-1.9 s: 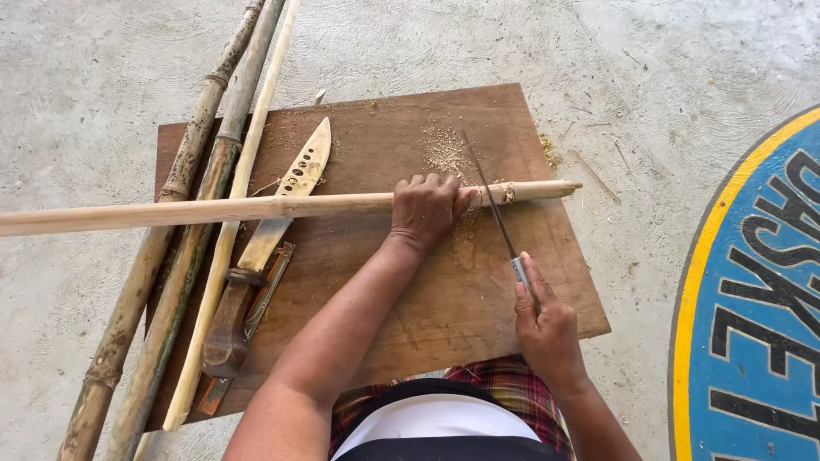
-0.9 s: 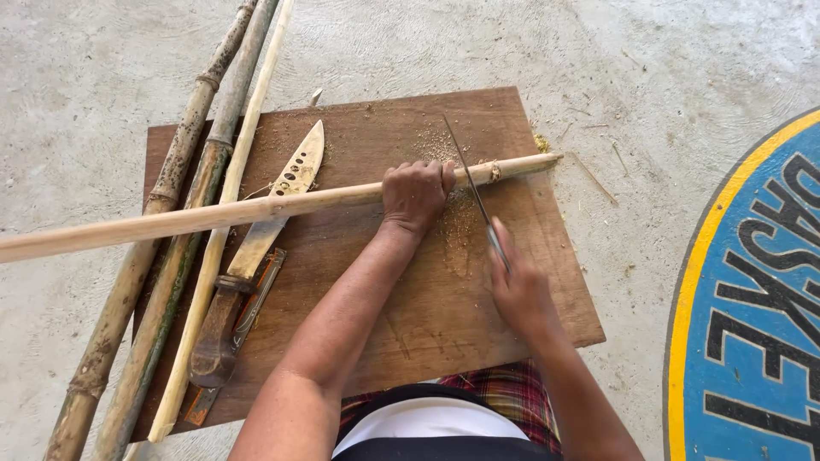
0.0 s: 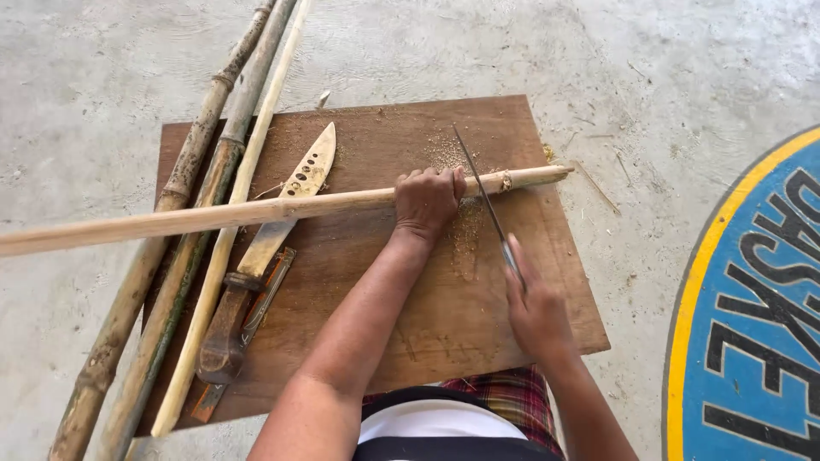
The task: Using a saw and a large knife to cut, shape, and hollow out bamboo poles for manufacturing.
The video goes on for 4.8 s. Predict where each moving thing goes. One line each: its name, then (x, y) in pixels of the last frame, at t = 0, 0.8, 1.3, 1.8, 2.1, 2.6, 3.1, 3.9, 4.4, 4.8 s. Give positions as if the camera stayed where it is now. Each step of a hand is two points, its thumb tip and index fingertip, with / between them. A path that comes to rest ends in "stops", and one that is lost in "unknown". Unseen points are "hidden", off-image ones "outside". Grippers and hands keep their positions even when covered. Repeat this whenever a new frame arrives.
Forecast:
pale peeled bamboo pole with pointed tip: (287, 207) (290, 211) (285, 208) (286, 200) (281, 216) (282, 200) (278, 200) (276, 208) (273, 231) (274, 228)
small hand saw with gray handle: (496, 220) (480, 184) (478, 188) (510, 254) (511, 268) (541, 224) (500, 240) (492, 229) (472, 196) (490, 234)
left hand: (460, 168)/(446, 188) (459, 170)/(446, 188) (456, 170)/(443, 191) (464, 172)/(445, 176) (465, 193)/(442, 188) (457, 162)/(441, 170) (464, 156)/(442, 183) (456, 153)/(440, 187) (445, 163)/(431, 197) (446, 162)/(433, 195)
right hand: (507, 270)/(515, 238) (492, 225)/(496, 194) (489, 229)/(496, 197) (531, 324)/(538, 285) (525, 328)/(534, 291) (554, 293)/(569, 257) (512, 308)/(522, 271) (501, 283)/(509, 245) (483, 238)/(488, 206) (501, 277)/(506, 240)

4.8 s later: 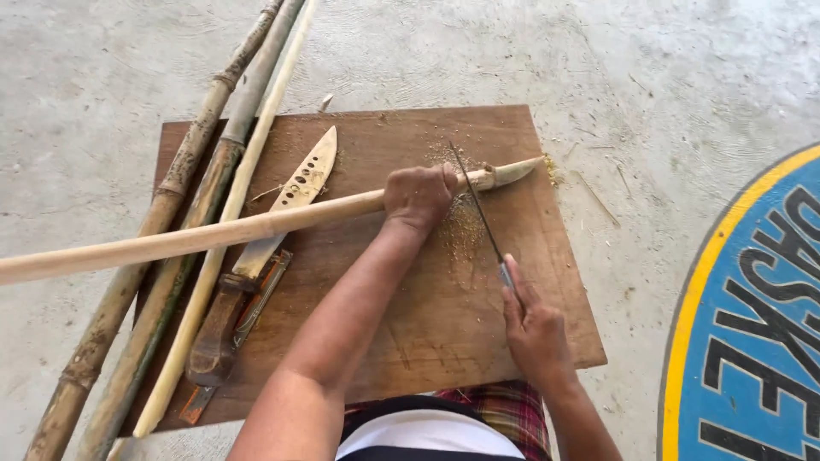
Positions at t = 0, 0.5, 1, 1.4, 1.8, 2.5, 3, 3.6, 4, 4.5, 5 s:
pale peeled bamboo pole with pointed tip: (274, 223) (269, 214) (263, 225) (278, 219) (281, 209) (283, 211) (280, 206) (281, 204) (275, 213) (278, 219) (280, 219)
small hand saw with gray handle: (491, 234) (487, 227) (455, 170) (504, 246) (606, 186) (502, 243) (486, 198) (517, 253) (501, 256) stops
left hand: (448, 162)/(434, 195) (445, 156)/(430, 183) (433, 153)/(420, 179) (469, 179)/(460, 209) (473, 181)/(459, 191) (468, 177)/(453, 198) (466, 179)/(455, 203) (463, 199)/(447, 190) (461, 208)/(449, 184) (466, 196)/(445, 186) (471, 195)/(449, 185)
right hand: (500, 278)/(506, 242) (498, 281)/(503, 245) (463, 204)/(467, 173) (510, 297)/(519, 262) (582, 270)/(607, 225) (513, 306)/(522, 271) (493, 240)/(504, 209) (531, 323)/(542, 282) (515, 324)/(525, 285) stops

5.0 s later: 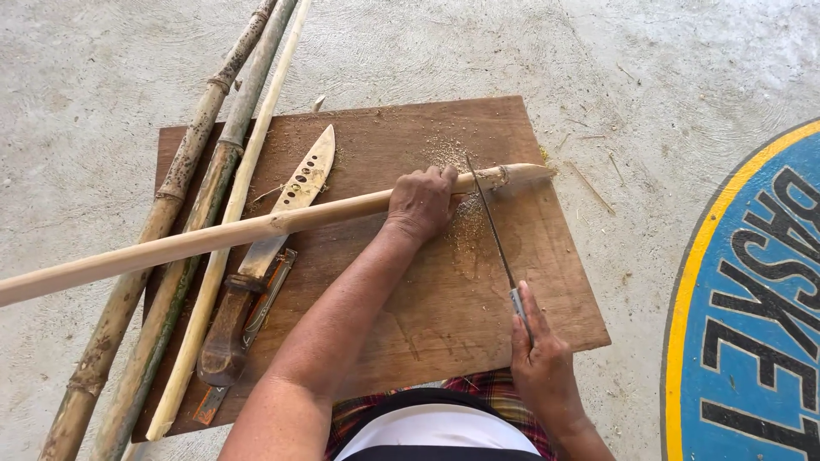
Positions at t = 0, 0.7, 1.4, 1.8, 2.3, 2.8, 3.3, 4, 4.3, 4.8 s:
pale peeled bamboo pole with pointed tip: (278, 223) (275, 227) (277, 225) (277, 224) (277, 229) (283, 219) (275, 233) (275, 237) (281, 245) (285, 233)
small hand saw with gray handle: (502, 255) (485, 210) (498, 238) (490, 216) (493, 233) (496, 207) (494, 241) (490, 210) (496, 196) (493, 167)
left hand: (466, 193)/(444, 184) (460, 190)/(445, 183) (461, 192)/(448, 185) (461, 192)/(449, 183) (466, 194)/(444, 191) (475, 191)/(457, 180) (457, 198)/(445, 182) (469, 205)/(449, 194) (475, 209)/(461, 202) (484, 185)/(462, 177)
right hand: (513, 317)/(524, 279) (491, 258)/(501, 224) (505, 283)/(516, 243) (494, 264)/(504, 227) (501, 284)/(510, 247) (501, 249)/(510, 212) (503, 299)/(513, 263) (496, 251)/(504, 215) (503, 228)/(511, 198) (502, 229)/(515, 198)

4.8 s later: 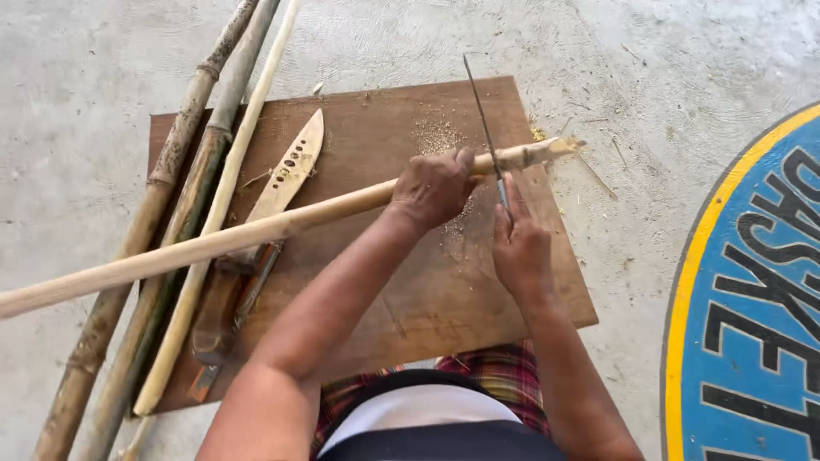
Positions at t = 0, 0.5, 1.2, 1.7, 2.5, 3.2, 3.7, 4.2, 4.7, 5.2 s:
pale peeled bamboo pole with pointed tip: (287, 223) (277, 212) (265, 204) (269, 211) (274, 220) (264, 241) (257, 238) (259, 237) (266, 230) (258, 228)
small hand saw with gray handle: (493, 156) (486, 181) (473, 187) (470, 192) (485, 224) (506, 195) (452, 181) (452, 176) (496, 258) (562, 288)
left hand: (484, 174)/(463, 167) (472, 175)/(452, 167) (453, 179)/(441, 165) (452, 190)/(430, 173) (447, 175)/(425, 167) (439, 190)/(416, 190) (442, 181)/(417, 188) (435, 164)/(423, 192) (436, 165)/(435, 179) (431, 164)/(418, 180)
right hand: (502, 218)/(516, 187) (495, 231)/(508, 196) (484, 234)/(492, 201) (477, 237)/(487, 205) (494, 273)/(502, 237) (524, 257)/(532, 218) (460, 221)/(465, 189) (457, 208)/(463, 175) (517, 328)/(525, 286) (612, 372)/(606, 318)

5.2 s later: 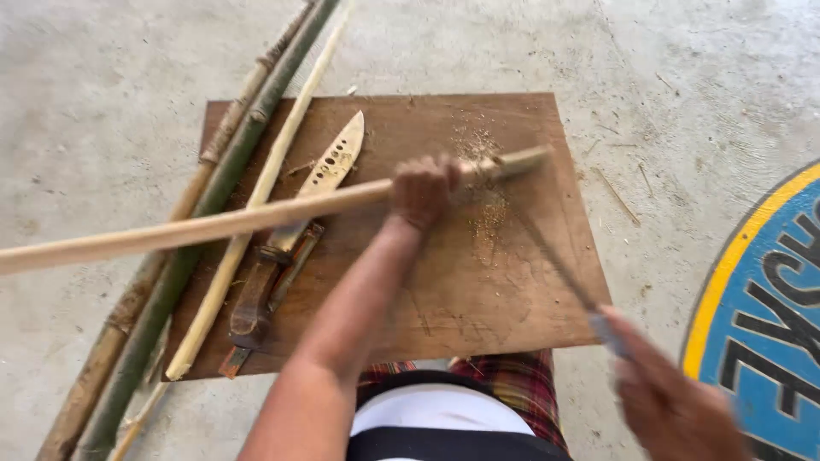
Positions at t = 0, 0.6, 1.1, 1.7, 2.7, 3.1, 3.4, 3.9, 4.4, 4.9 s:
pale peeled bamboo pole with pointed tip: (278, 213) (278, 220) (277, 219) (279, 210) (281, 195) stops
small hand saw with gray handle: (577, 288) (476, 172) (471, 169) (468, 169) (481, 165) (468, 161) (474, 180) (509, 179) (471, 166) (469, 163)
left hand: (452, 161)/(437, 176) (462, 170)/(442, 181) (462, 166)/(437, 186) (453, 160)/(438, 179) (449, 152)/(437, 171) (449, 151)/(435, 168) (444, 145)/(435, 178) stops
right hand: (623, 372)/(620, 319) (488, 210)/(497, 182) (479, 194)/(491, 166) (474, 203)/(479, 175) (488, 201)/(496, 174) (476, 188)/(482, 165) (480, 216)/(489, 188) (524, 241)/(532, 204) (477, 194)/(485, 170) (475, 192)/(483, 166)

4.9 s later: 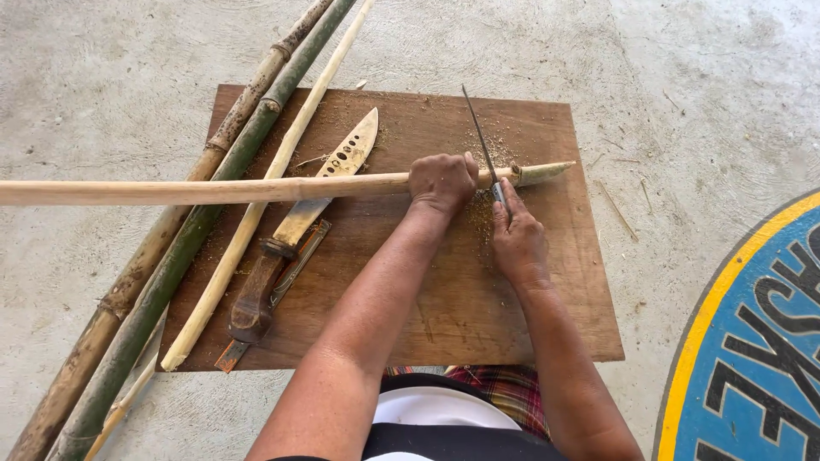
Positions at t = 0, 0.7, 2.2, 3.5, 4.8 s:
pale peeled bamboo pole with pointed tip: (291, 188) (296, 192) (296, 199) (301, 192) (320, 167)
small hand saw with gray handle: (492, 173) (521, 190) (498, 183) (639, 255) (530, 253)
left hand: (466, 150)/(454, 182) (476, 161)/(461, 182) (486, 176)/(464, 188) (498, 200)/(471, 180) (491, 190)/(488, 192)
right hand: (495, 202)/(505, 177) (526, 235)/(537, 205) (503, 209)/(512, 185) (632, 302)/(675, 269) (574, 207)/(574, 209)

